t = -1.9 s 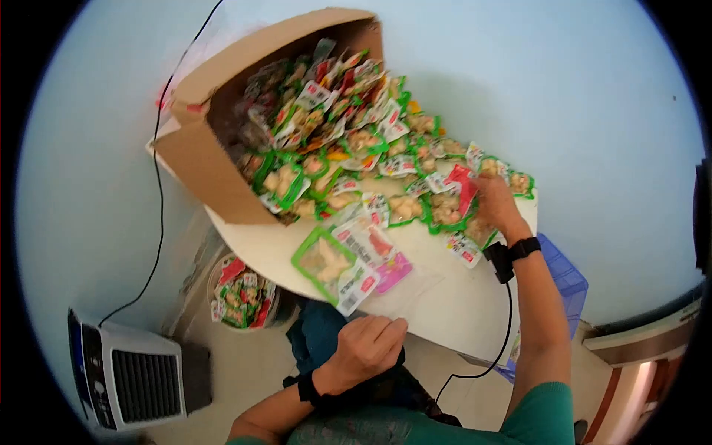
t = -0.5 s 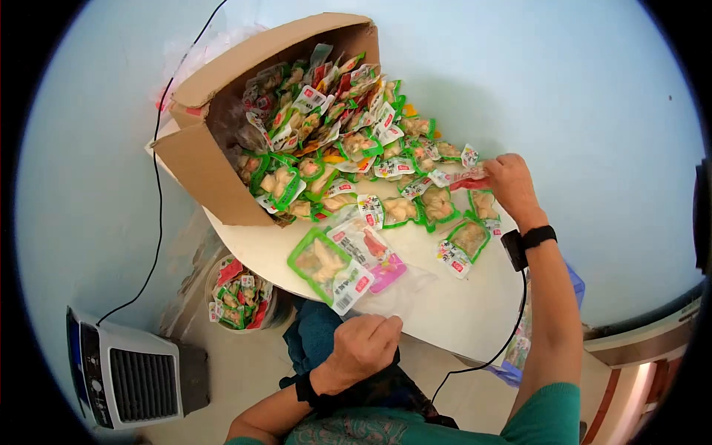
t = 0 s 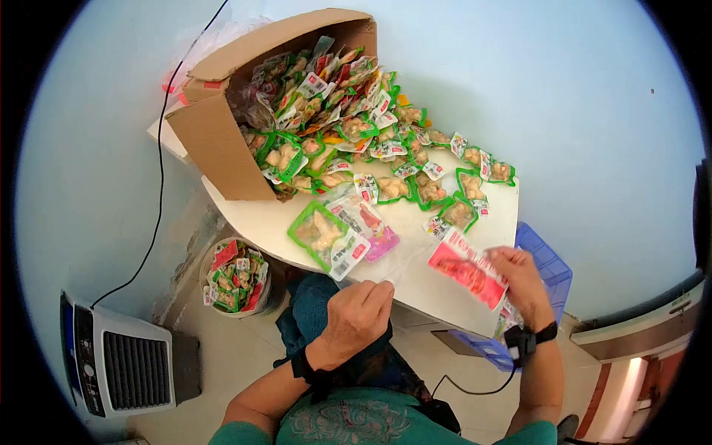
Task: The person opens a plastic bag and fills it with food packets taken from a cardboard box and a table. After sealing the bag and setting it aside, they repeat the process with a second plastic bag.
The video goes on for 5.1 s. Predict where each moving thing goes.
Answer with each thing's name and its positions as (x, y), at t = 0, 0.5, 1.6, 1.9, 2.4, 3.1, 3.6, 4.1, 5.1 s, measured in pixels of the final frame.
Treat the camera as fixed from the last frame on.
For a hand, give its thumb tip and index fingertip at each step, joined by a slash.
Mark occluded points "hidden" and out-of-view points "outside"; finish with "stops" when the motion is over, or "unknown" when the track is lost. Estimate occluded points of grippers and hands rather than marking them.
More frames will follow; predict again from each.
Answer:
clear zip bag with food packets: (354, 245) (353, 249) (360, 248) (357, 245) (359, 239) (364, 245) (365, 246) (378, 279) (357, 348)
red and white food packet: (468, 268) (407, 287) (374, 258) (368, 243) (362, 227) (364, 224) (364, 224) (372, 272) (370, 344)
left hand: (387, 293)/(388, 288) (388, 296)/(396, 283) (389, 305)/(402, 294) (393, 304)/(405, 293) (391, 306)/(403, 291) (392, 325)/(391, 301) (373, 301)/(391, 285) (317, 275)/(342, 259) (340, 357)/(341, 328)
right hand: (490, 254)/(482, 256) (437, 280)/(426, 274) (409, 278)/(396, 270) (402, 255)/(391, 246) (390, 243)/(387, 230) (419, 270)/(419, 257) (434, 273)/(429, 250) (450, 272)/(450, 268) (408, 333)/(405, 327)

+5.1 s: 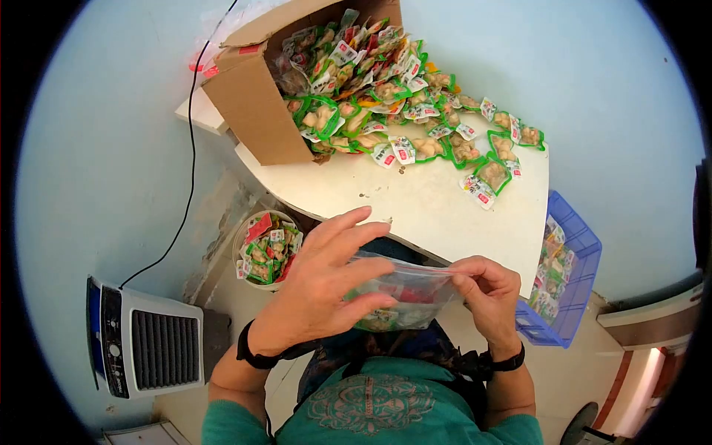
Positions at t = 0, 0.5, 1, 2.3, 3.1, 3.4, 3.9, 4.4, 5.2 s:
clear zip bag with food packets: (403, 294) (422, 298) (421, 303) (417, 312) (410, 311) (426, 318) (427, 326) (411, 314) (401, 336)
red and white food packet: (414, 294) hidden hidden hidden hidden hidden hidden (398, 331) (409, 342)
left hand: (385, 303)/(388, 269) (417, 310)/(415, 277) (416, 298)/(402, 282) (412, 298)/(411, 293) (411, 309)/(408, 286) (419, 318)/(418, 311) (415, 344)/(412, 339) (409, 290)/(403, 285) (409, 319)/(405, 317)
right hand: (452, 279)/(450, 273) (451, 287)/(451, 280) (449, 296)/(448, 287) (436, 300)/(437, 289) (442, 306)/(441, 300) (448, 312)/(450, 305) (449, 339)/(448, 311) (423, 345)/(411, 330) (431, 344)/(440, 305)

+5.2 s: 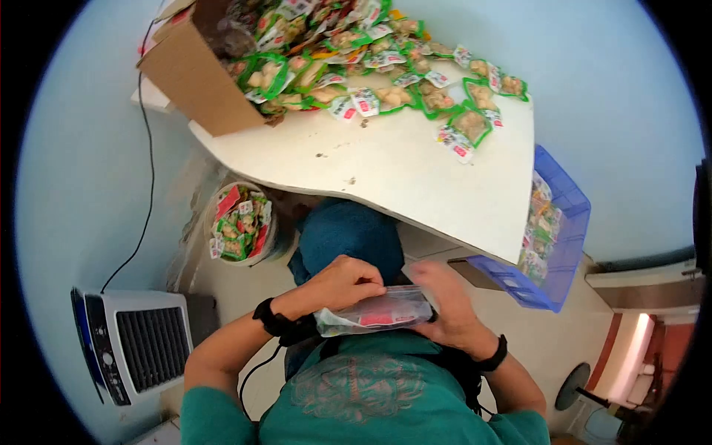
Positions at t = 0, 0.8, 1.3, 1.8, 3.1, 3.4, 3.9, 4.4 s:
clear zip bag with food packets: (376, 310) (548, 234) (563, 229) (548, 226) (554, 226) stops
clear zip bag: hidden hidden hidden hidden hidden hidden (453, 92) (452, 56)
left hand: (382, 292)/(379, 289) (434, 244)/(430, 252) (471, 199)/(469, 197) (466, 201)/(464, 197) (467, 199)/(461, 198) (395, 163)/(389, 166) (361, 144)/(357, 148) (362, 145)/(357, 150)
right hand: (408, 320)/(414, 277) (560, 265)/(556, 249) (565, 237)/(562, 235) (547, 237)/(542, 238) (552, 183)/(550, 174) (513, 151)/(508, 139) (452, 98)/(450, 86) (464, 52)/(472, 49)

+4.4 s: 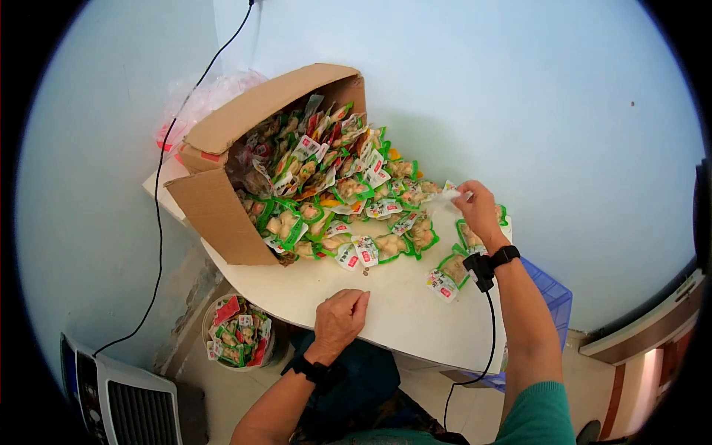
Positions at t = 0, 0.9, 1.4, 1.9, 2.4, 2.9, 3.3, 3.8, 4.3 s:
clear zip bag: (442, 204) (402, 322) (407, 345) (400, 356) (410, 347) (403, 355) (405, 352) (410, 352) (417, 338)
left hand: (366, 295)/(362, 298) (397, 341)/(389, 318) (382, 350)/(381, 341) (356, 333)/(356, 337) (358, 334)/(355, 329) (335, 313)/(342, 320) (338, 322)/(337, 302) (329, 317)/(334, 302) (359, 336)/(362, 335)
right hand: (452, 199)/(459, 195) (419, 319)/(407, 317) (430, 327)/(411, 333) (440, 335)/(425, 341) (465, 326)/(455, 331) (469, 326)/(464, 330) (474, 326)/(467, 332) (478, 325)/(471, 331) (489, 322)/(482, 329)

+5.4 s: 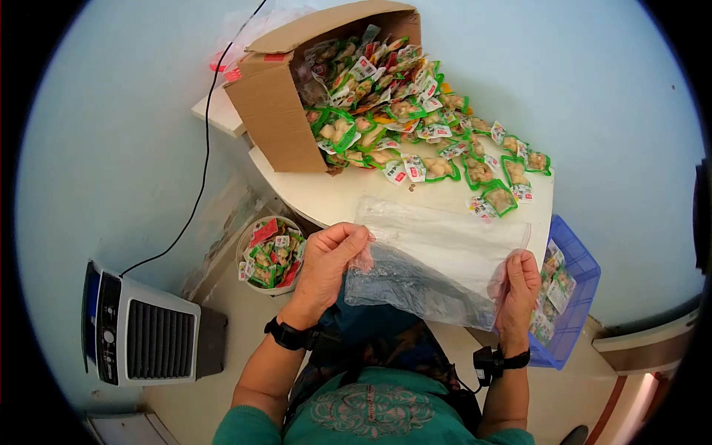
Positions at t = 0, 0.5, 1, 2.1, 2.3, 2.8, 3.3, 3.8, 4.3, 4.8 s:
clear zip bag: (436, 261) (427, 268) (431, 266) (435, 252) (434, 251) (427, 257) (395, 229) (399, 210) (401, 210) (407, 214)
left hand: (360, 231)/(371, 238) (353, 230)/(363, 234) (355, 230)/(361, 227) (360, 245)/(359, 255) (359, 243)/(359, 253) (350, 239)/(354, 237) (335, 173)/(332, 169) (453, 244)/(439, 223) (455, 262)/(444, 243) (456, 259)/(440, 240)
right hand: (517, 253)/(510, 259) (511, 254)/(505, 261) (508, 258)/(505, 263) (505, 288)/(506, 297) (504, 287)/(504, 296) (497, 283)/(500, 288) (462, 242)/(460, 251) (454, 222)/(459, 233) (455, 232)/(460, 239) (459, 237)/(460, 246)

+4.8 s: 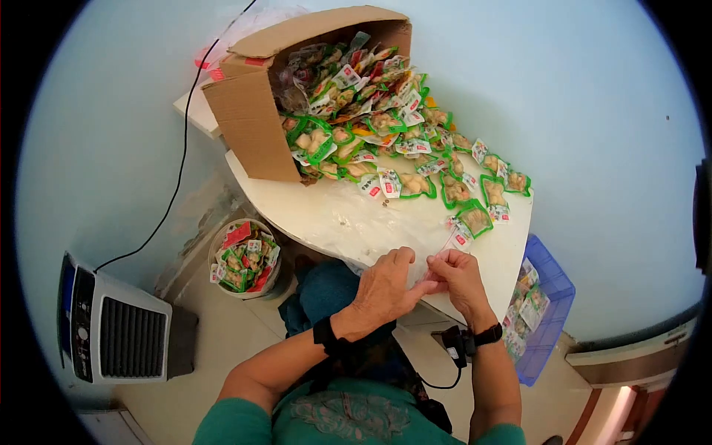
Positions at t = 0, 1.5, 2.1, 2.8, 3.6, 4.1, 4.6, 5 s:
clear zip bag: (378, 231) (373, 225) (379, 228) (379, 224) (391, 231) (393, 232) (393, 231) (370, 229)
green and white food packet: (469, 224) (469, 224) (471, 222) (486, 225) (494, 264) (452, 277) (393, 245) (372, 233)
left hand: (425, 280)/(410, 261) (407, 283)/(408, 236) (398, 264)/(401, 253) (405, 256)/(404, 253) (422, 259)/(419, 257) (424, 259)/(425, 254) (436, 267)/(436, 263) (425, 263)/(426, 258)
right hand: (431, 258)/(431, 267) (411, 277)/(410, 237) (456, 251)/(465, 223) (476, 230)/(487, 222) (514, 258)/(504, 267) (466, 287)/(460, 283) (419, 275)/(413, 267) (397, 259)/(396, 242)

